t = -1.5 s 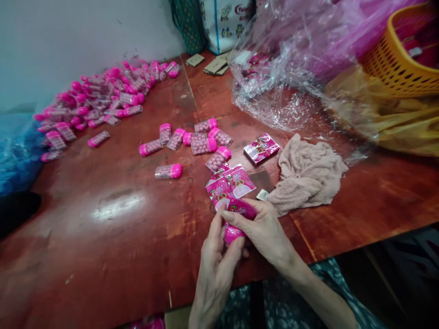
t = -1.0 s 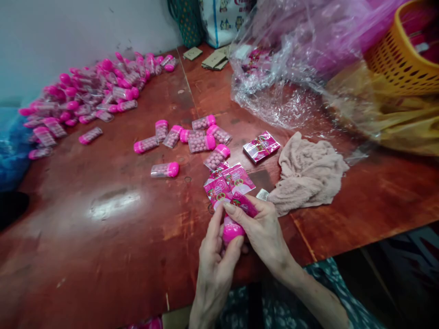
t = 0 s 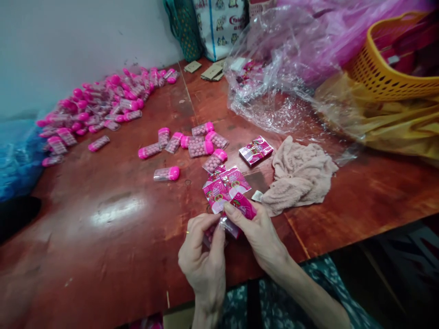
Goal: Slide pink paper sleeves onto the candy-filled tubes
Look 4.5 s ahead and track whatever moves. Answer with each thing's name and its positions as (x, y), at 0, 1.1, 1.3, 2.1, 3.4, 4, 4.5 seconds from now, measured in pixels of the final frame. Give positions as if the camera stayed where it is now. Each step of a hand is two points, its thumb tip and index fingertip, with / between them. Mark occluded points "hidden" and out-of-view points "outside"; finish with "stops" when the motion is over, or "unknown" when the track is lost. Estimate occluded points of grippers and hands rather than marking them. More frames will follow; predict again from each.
pink printed sleeve: (237, 212) (183, 205) (186, 206) (167, 211) (159, 214) (171, 223) (177, 217)
left hand: (223, 226)/(223, 219) (167, 206)/(169, 203) (171, 209)/(173, 202) (154, 219)/(156, 213) (158, 209)/(158, 209) (162, 212)/(153, 210) (170, 212)/(161, 210)

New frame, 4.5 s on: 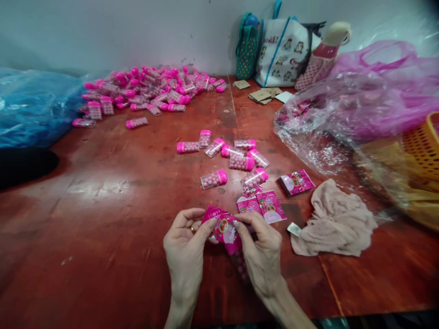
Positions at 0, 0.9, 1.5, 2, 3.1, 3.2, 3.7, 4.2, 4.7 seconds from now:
pink printed sleeve: (221, 226) (222, 227) (225, 224) (223, 222) (232, 230) (230, 232) (199, 222) (194, 225) (179, 218)
left hand: (216, 218)/(205, 213) (207, 217)/(213, 219) (212, 220)/(221, 220) (208, 217)/(209, 220) (223, 225)/(223, 223) (222, 225)/(225, 224) (187, 216)/(188, 213) (177, 214)/(179, 215) (163, 214)/(163, 213)
right hand: (240, 222)/(232, 220) (238, 221)/(229, 218) (237, 220)/(230, 221) (240, 216)/(232, 213) (239, 224)/(227, 226) (235, 224)/(225, 228) (248, 216)/(238, 220) (218, 239)/(224, 252) (205, 176)/(207, 178)

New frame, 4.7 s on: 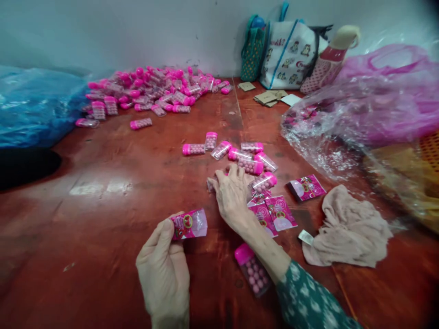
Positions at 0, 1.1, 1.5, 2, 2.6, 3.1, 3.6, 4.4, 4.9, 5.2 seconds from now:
pink printed sleeve: (188, 225) (187, 225) (187, 226) (188, 224) (194, 229) (202, 234) (210, 235) (215, 238) (210, 223) (207, 220)
pink-capped candy tube: (217, 184) (234, 207) (231, 213) (222, 211) (231, 237) (234, 237) (238, 243) (238, 252) (240, 240) (237, 234)
left hand: (172, 220)/(171, 219) (170, 221)/(170, 220) (170, 221)/(171, 220) (174, 220)/(173, 219) (177, 223)/(179, 222) (188, 224)/(191, 220) (193, 223)/(197, 220) (202, 221)/(204, 223) (229, 231)/(226, 223) (228, 222)/(229, 218)
right hand: (212, 180)/(214, 182) (233, 209)/(226, 204) (229, 214)/(220, 205) (228, 214)/(221, 222) (224, 237)/(226, 238) (228, 241)/(229, 234) (231, 243)/(225, 243) (231, 256)/(221, 238) (232, 246)/(227, 237) (231, 237)/(227, 242)

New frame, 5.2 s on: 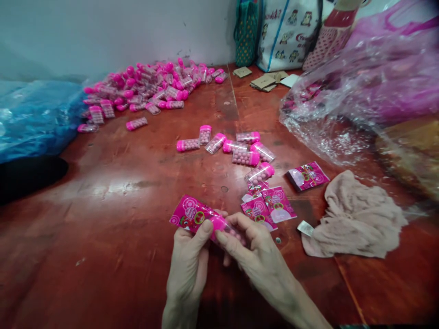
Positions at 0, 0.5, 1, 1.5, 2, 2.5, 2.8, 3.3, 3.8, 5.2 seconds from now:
pink printed sleeve: (195, 217) (200, 216) (202, 213) (192, 212) (205, 201) (222, 194) (226, 191) (267, 204) (264, 202) (261, 200)
pink-capped candy tube: (227, 229) (225, 230) (227, 230) (221, 230) (226, 225) (235, 221) (240, 232) (261, 251) (259, 247) (247, 233)
left hand: (216, 218)/(219, 213) (217, 220)/(227, 217) (221, 222)/(230, 215) (207, 215)/(219, 211) (222, 220)/(231, 212) (243, 224)/(245, 213) (237, 225)/(241, 217) (262, 237)/(262, 232) (252, 232)/(257, 230) (259, 230)/(258, 248)
right hand: (219, 232)/(217, 237) (222, 243)/(217, 240) (222, 240)/(217, 250) (221, 238)/(216, 242) (229, 237)/(218, 238) (240, 243)/(235, 221) (261, 228)/(246, 236) (275, 225)/(259, 247) (272, 217)/(262, 243) (262, 214)/(257, 233)

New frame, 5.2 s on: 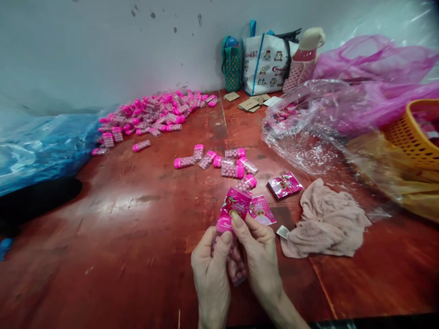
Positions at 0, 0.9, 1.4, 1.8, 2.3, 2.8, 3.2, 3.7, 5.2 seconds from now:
pink printed sleeve: (234, 208) (244, 212) (229, 202) (215, 200) (234, 202) (221, 199) (216, 200) (209, 225) (213, 221)
pink-capped candy tube: (222, 235) (227, 243) (227, 232) (219, 230) (230, 232) (225, 226) (218, 226) (224, 247) (220, 247)
left hand: (230, 232)/(231, 247) (244, 237)/(242, 244) (230, 222)/(232, 237) (219, 218)/(223, 232) (227, 220)/(236, 241) (219, 219)/(225, 227) (208, 217)/(214, 212) (219, 213)/(234, 222) (213, 217)/(209, 234)
right hand: (233, 219)/(231, 235) (227, 226)/(224, 223) (237, 210)/(234, 230) unknown

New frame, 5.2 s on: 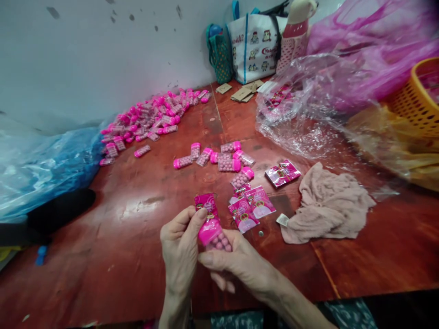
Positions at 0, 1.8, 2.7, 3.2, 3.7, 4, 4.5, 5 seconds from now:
pink printed sleeve: (208, 216) (214, 230) (217, 207) (214, 216) (204, 218) (202, 214) (212, 216) (214, 217)
pink-capped candy tube: (215, 239) (209, 285) (247, 220) (240, 218) (246, 212) (232, 224) (228, 231) (247, 204)
left hand: (207, 213)/(204, 229) (211, 230)/(209, 243) (217, 213)/(220, 213) (209, 216)/(206, 213) (195, 211)/(194, 210) (194, 209)/(195, 211) (205, 205)/(206, 205) (221, 216)/(218, 217)
right hand: (200, 258)/(210, 265) (215, 299)/(222, 298) (235, 216)/(232, 212) (234, 217)/(229, 221) (240, 210)/(239, 217) (219, 218)/(220, 224) (220, 226)/(226, 239) (236, 204)/(236, 208)

